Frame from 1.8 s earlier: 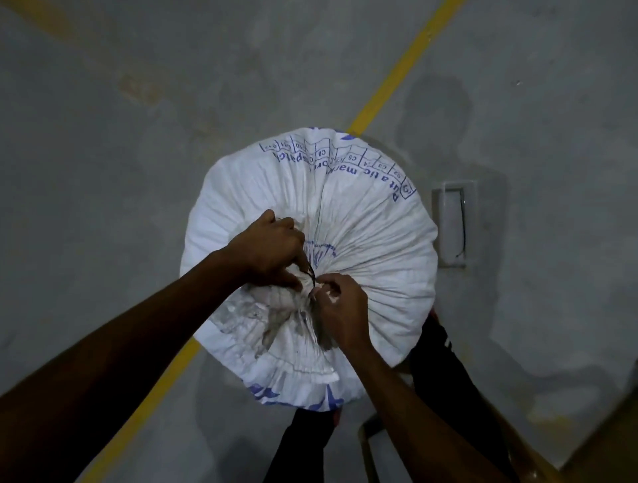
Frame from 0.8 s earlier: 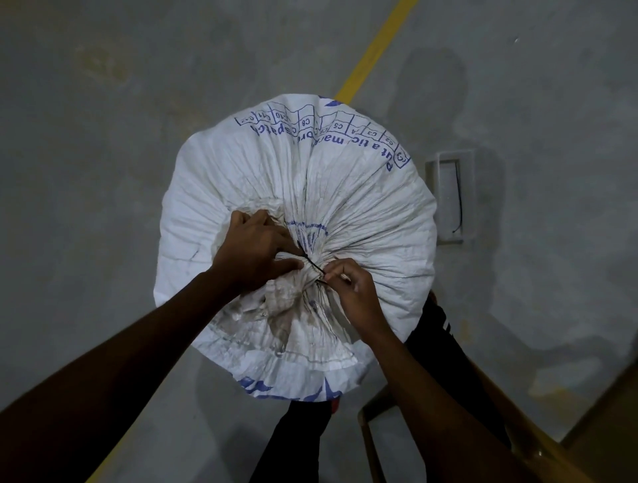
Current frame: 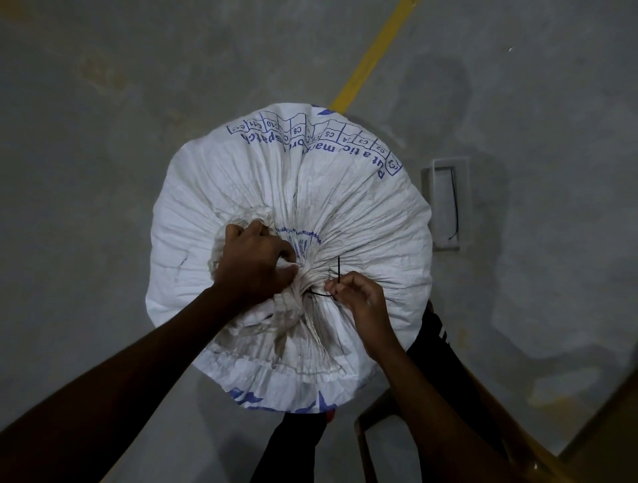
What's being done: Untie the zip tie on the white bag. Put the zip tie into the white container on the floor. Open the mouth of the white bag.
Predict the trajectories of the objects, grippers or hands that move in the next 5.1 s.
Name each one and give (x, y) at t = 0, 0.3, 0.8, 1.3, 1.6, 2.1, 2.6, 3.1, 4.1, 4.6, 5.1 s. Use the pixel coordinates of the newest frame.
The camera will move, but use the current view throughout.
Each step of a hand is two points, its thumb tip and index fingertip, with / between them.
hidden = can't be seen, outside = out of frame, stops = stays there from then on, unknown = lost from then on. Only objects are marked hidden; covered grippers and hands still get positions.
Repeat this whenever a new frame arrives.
black zip tie: (337, 283) (336, 286) (335, 286) (323, 220) (367, 175) (501, 137) (580, 106) (554, 133) (460, 188) hidden hidden
left hand: (297, 272)/(287, 262) (298, 266)/(289, 264) (293, 266)/(289, 264) (339, 197)/(328, 181) (384, 113)/(371, 92) (436, 135)/(442, 104) (545, 103)/(520, 126) (516, 133)/(505, 141) (444, 196)/(440, 185) (494, 99)/(513, 12) (334, 73)/outside
right hand: (336, 286)/(333, 288) (335, 287)/(333, 291) (334, 287)/(331, 291) (342, 248)/(338, 249) (346, 185)/(348, 191) (480, 153)/(474, 161) (561, 114)/(556, 121) (546, 154)/(544, 156) (454, 203)/(460, 191) (522, 105)/(551, 32) (396, 84)/outside

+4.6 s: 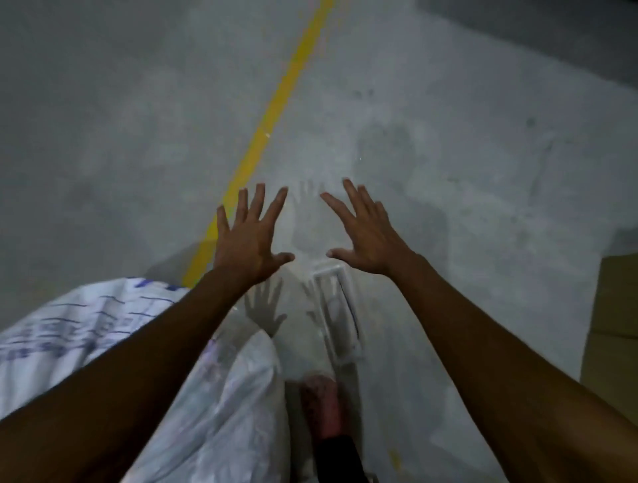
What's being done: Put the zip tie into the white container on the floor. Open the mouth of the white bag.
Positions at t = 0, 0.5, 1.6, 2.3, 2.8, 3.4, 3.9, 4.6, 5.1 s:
white woven bag with blue print: (150, 388) (150, 388) (150, 388) (205, 386) (204, 387) (201, 392) (205, 387) (204, 389) (211, 378)
left hand: (297, 253)/(280, 184) outside outside outside outside outside outside outside outside
right hand: (326, 254)/(326, 192) outside outside outside outside outside outside outside outside

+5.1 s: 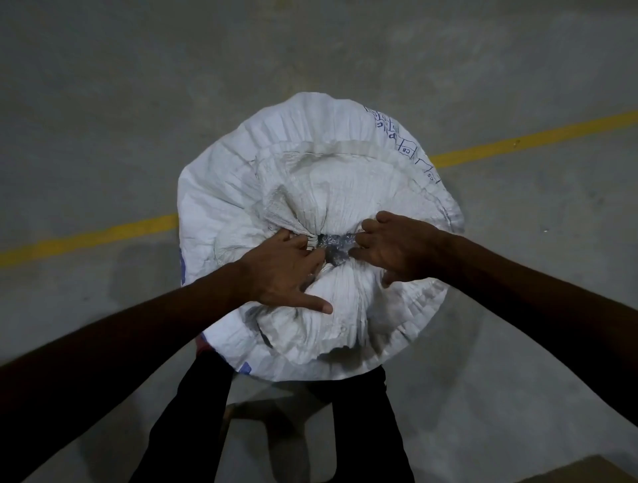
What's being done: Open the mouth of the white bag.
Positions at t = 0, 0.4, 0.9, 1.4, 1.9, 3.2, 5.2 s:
white woven bag with blue print: (317, 239) (318, 247) (322, 244) (318, 245) (326, 237) (301, 224) (305, 239)
left hand: (331, 308)/(308, 269) (330, 300)/(307, 280) (311, 310)/(291, 302) (315, 315)/(295, 325) (290, 314)/(278, 322) (298, 205)/(267, 181) unknown
right hand: (382, 283)/(357, 249) (399, 287)/(399, 275) (386, 341)/(346, 278) (371, 351)/(374, 312) (363, 329)/(341, 319) (369, 274)/(354, 228) (345, 367)/(321, 355)

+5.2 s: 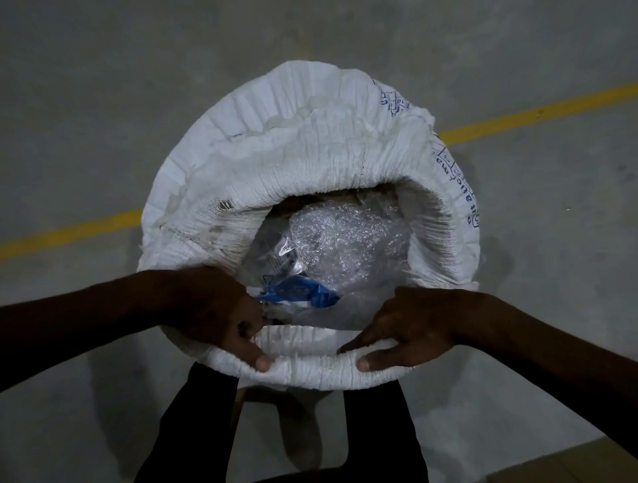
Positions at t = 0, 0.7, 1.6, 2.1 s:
white woven bag with blue print: (311, 227) (312, 217) (326, 200) (324, 201)
right hand: (357, 366)/(331, 350) (352, 351)/(330, 324) (399, 160)/(401, 107) (379, 193)/(377, 122)

